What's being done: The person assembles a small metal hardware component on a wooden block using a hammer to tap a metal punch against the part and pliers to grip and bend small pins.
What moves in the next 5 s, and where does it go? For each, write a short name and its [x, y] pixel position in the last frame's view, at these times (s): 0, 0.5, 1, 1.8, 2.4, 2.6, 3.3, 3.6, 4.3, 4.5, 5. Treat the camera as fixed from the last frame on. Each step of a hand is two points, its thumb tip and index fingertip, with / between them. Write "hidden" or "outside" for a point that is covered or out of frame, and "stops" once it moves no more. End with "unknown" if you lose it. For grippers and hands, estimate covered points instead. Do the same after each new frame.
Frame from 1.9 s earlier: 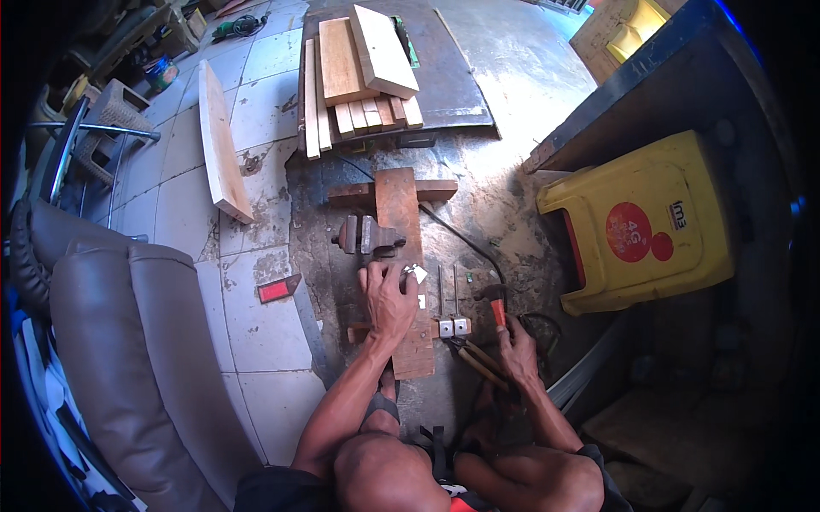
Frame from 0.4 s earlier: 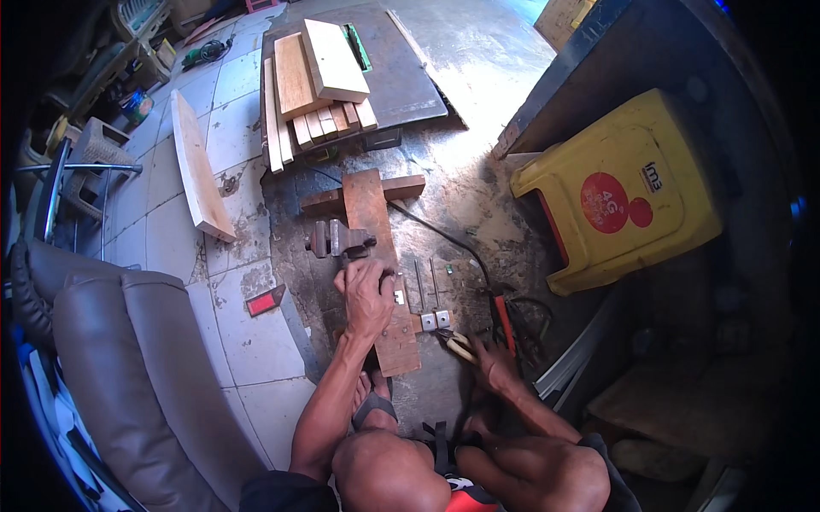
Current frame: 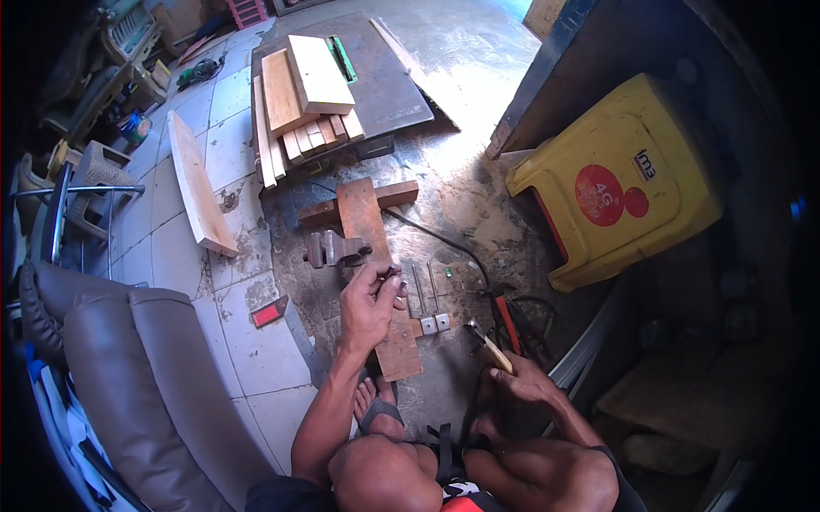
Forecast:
pincers with yellow handles: [493, 351] [484, 336] [487, 379] stops
pliers with red handles: hidden hidden [523, 329] [476, 344] [447, 350] [446, 349] [446, 345] [445, 347] [448, 353] [449, 351] hidden
small silver metal bracket: [396, 282] [394, 282] [423, 299] [414, 301] [404, 302] [402, 302] [410, 298] [398, 298] [400, 291] [404, 294] [389, 301]
short metal punch pin: [388, 273] [407, 279] [426, 286] [419, 276] hidden hidden hidden hidden [394, 281] [387, 283] [370, 287]
left hand: [396, 280]/[397, 270] [391, 288]/[394, 274] [422, 299]/[420, 283] [412, 288]/[410, 273] [394, 297]/[399, 288] [388, 300]/[399, 291] [388, 305]/[404, 288] [391, 294]/[395, 282] [392, 288]/[397, 278] [397, 293]/[403, 282] [383, 294]/[387, 288]
right hand: [493, 372]/[493, 356] [479, 363]/[477, 330] [522, 340]/[534, 320] [479, 372]/[479, 371] [469, 363]/[457, 389] [468, 360]/[461, 389] [465, 358]/[467, 382] [467, 363]/[454, 387] [469, 375]/[451, 392] [470, 375]/[454, 392] [492, 333]/[502, 329]

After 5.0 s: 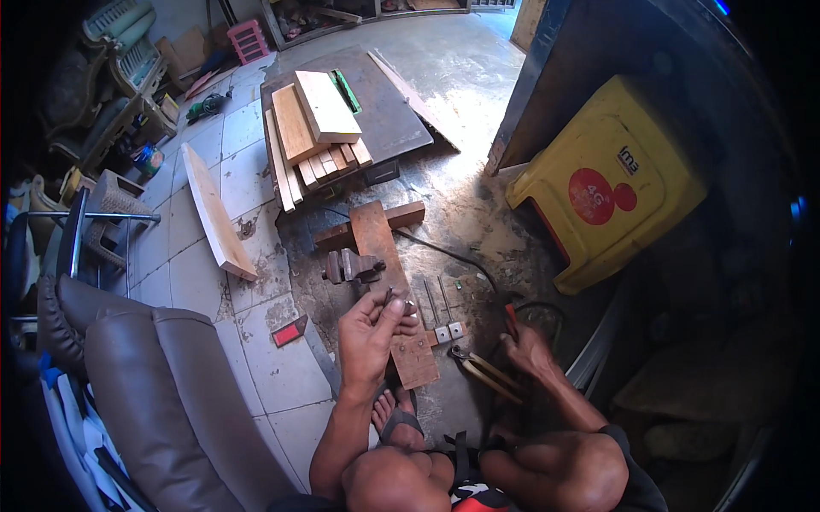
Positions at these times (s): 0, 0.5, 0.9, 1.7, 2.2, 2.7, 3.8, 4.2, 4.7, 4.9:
pincers with yellow handles: [483, 370] [483, 370] [485, 360] [428, 324] hidden hidden hidden [515, 312] stops
small silver metal bracket: [406, 307] [402, 317] [389, 311] [390, 288] [405, 308] [404, 311] [400, 306] [403, 307] [398, 307] [397, 302]
left hand: [400, 300]/[403, 296] [393, 314]/[400, 310] [387, 311]/[385, 304] [386, 295]/[384, 289] [402, 306]/[406, 302] [401, 307]/[407, 301] [397, 302]/[402, 299] [402, 305]/[406, 301] [400, 304]/[403, 297] [392, 299]/[397, 293]
right hand: [504, 339]/[514, 335] [489, 372]/[490, 352] [486, 382]/[484, 369] [423, 349]/[428, 304] [493, 316]/[493, 284] [459, 295]/[462, 287] [458, 304]/[457, 294] [445, 318]/[443, 308] [455, 308]/[452, 308] [452, 315]/[448, 307]

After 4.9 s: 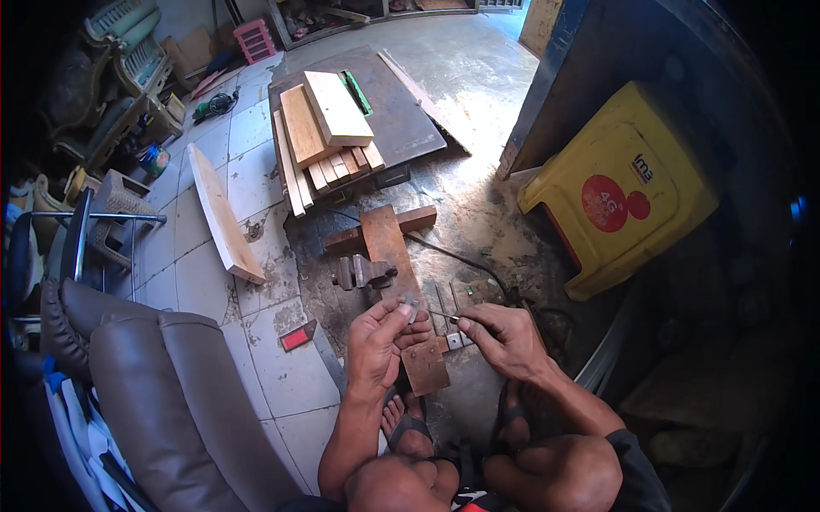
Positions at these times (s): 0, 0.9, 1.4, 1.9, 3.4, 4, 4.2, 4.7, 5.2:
small silver metal bracket: [409, 311] [428, 320] [430, 325] [429, 325] [430, 343] [436, 347] [441, 349] [450, 339] [456, 324]
thin metal rod: [442, 315] [431, 313] [428, 316] [423, 316] [420, 327] [425, 329] [426, 327] [431, 318] [438, 309]
left hand: [404, 307]/[409, 301] [431, 318]/[436, 314] [431, 321]/[436, 323] [426, 318]/[432, 327] [428, 332]/[433, 343] [435, 334]/[438, 345] [438, 337]/[442, 345] [446, 324]/[450, 333] [449, 316]/[446, 322]
right hand: [465, 325]/[461, 316] [450, 326]/[448, 310] [452, 328]/[446, 305] [455, 333]/[436, 312] [447, 345]/[437, 333] [455, 352]/[442, 332] [456, 348]/[447, 335] [468, 335]/[461, 314] unknown

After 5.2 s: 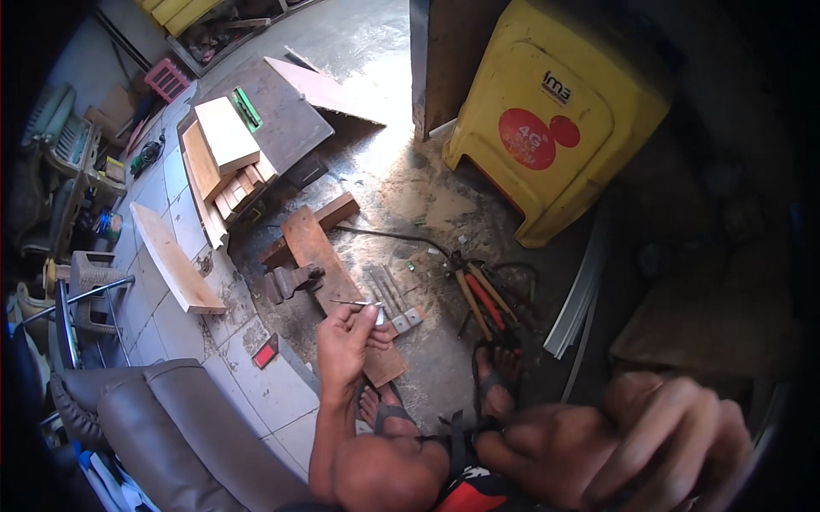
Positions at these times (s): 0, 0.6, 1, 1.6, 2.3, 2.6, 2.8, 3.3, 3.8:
pliers with red handles: hidden hidden hidden [442, 332] [438, 332] [436, 330] [448, 329] [455, 330] [446, 280]
small silver metal bracket: [379, 314] [372, 321] [393, 286] [389, 296] [387, 296] [386, 296] [385, 296] [386, 314] [423, 323]
thin metal rod: [356, 303] [348, 312] [371, 277] [377, 304] [383, 311] [371, 301] [361, 294] [362, 297] [402, 297]
left hand: [367, 309]/[371, 313] [366, 312]/[372, 316] [390, 279]/[393, 279] [385, 301]/[379, 291] [392, 304]/[385, 291] [385, 295]/[381, 286] [376, 293]/[379, 288] [376, 298]/[384, 308] [417, 306]/[422, 317]

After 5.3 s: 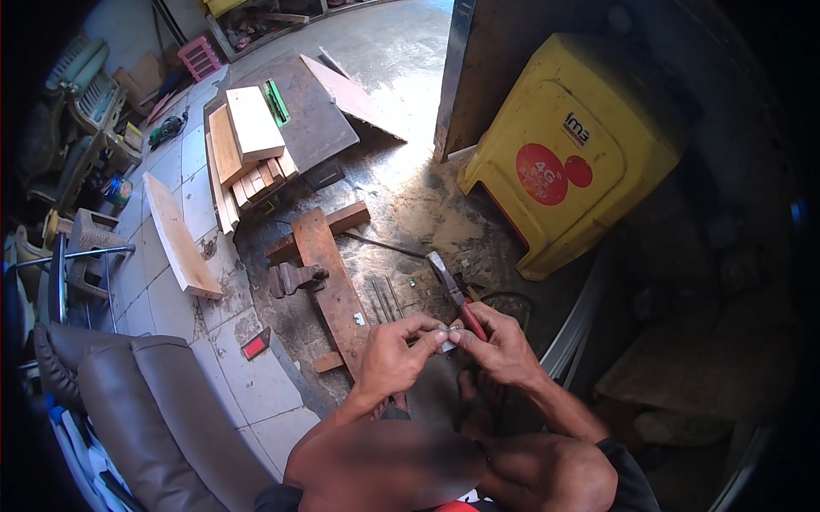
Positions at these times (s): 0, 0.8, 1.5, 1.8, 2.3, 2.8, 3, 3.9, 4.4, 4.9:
pliers with red handles: [460, 301] [453, 336] [454, 338] [459, 336] [469, 331] [464, 337] [467, 335] [477, 321] [463, 344] [454, 346]
small silver metal bracket: [446, 340] hidden hidden [409, 298] [404, 324] hidden hidden hidden hidden hidden
left hand: [441, 333]/[440, 330] [395, 315]/[397, 301] [406, 311]/[411, 299] [398, 306]/[400, 298] [384, 327]/[396, 315] [375, 335]/[393, 324] [381, 333]/[397, 321] [389, 301]/[395, 292] [389, 315]/[401, 302] [391, 321]/[403, 303]
right hand: [454, 336]/[455, 325] [452, 367]/[456, 357] [444, 361]/[460, 366] [460, 359]/[464, 361] [478, 362]/[477, 341] [479, 367]/[480, 344] [477, 363]/[488, 342] [480, 356]/[496, 348] [471, 351]/[467, 373] [449, 370]/[464, 378]

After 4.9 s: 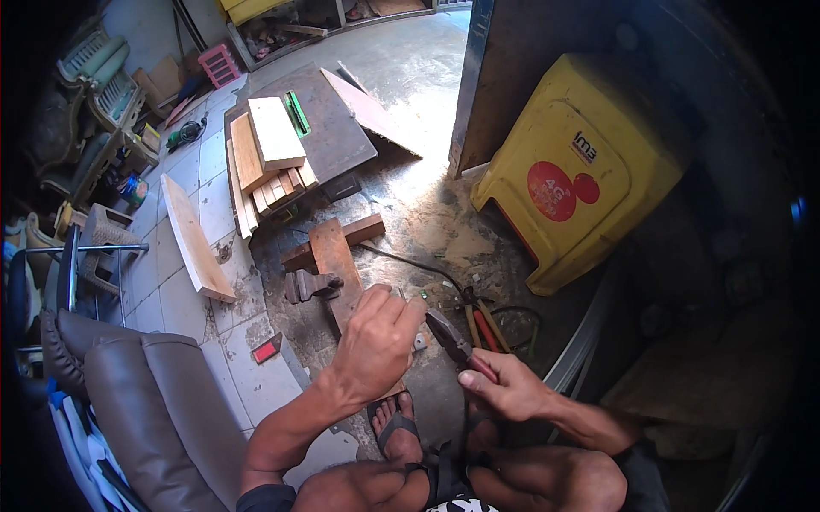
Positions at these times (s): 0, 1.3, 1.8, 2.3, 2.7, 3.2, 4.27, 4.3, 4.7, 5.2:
pliers with red handles: [465, 355] [472, 347] [472, 348] [473, 354] [473, 353] [480, 306] [482, 323] [478, 329] [466, 350] [467, 351]
small silver metal bracket: hidden [410, 327] [408, 339] [409, 346] [408, 346] [429, 316] [428, 318] [425, 317] [418, 308] [435, 318]
thin metal rod: hidden [391, 313] hidden hidden hidden hidden hidden hidden [426, 285] [450, 294]
left hand: [406, 327]/[419, 310] [409, 321]/[402, 319] [407, 336]/[407, 326] [408, 345]/[408, 336] [413, 340]/[411, 329] [429, 314]/[426, 300] [430, 308]/[434, 316] [426, 307]/[431, 315] [417, 308]/[425, 301] [428, 307]/[437, 307]
right hand: [460, 377]/[474, 386] [478, 374]/[484, 373] [488, 376]/[493, 360] [488, 383]/[500, 364] [483, 377]/[500, 358] [474, 342]/[483, 333] [473, 358]/[473, 345] [475, 364]/[473, 352] [467, 380]/[461, 369] [462, 383]/[469, 373]

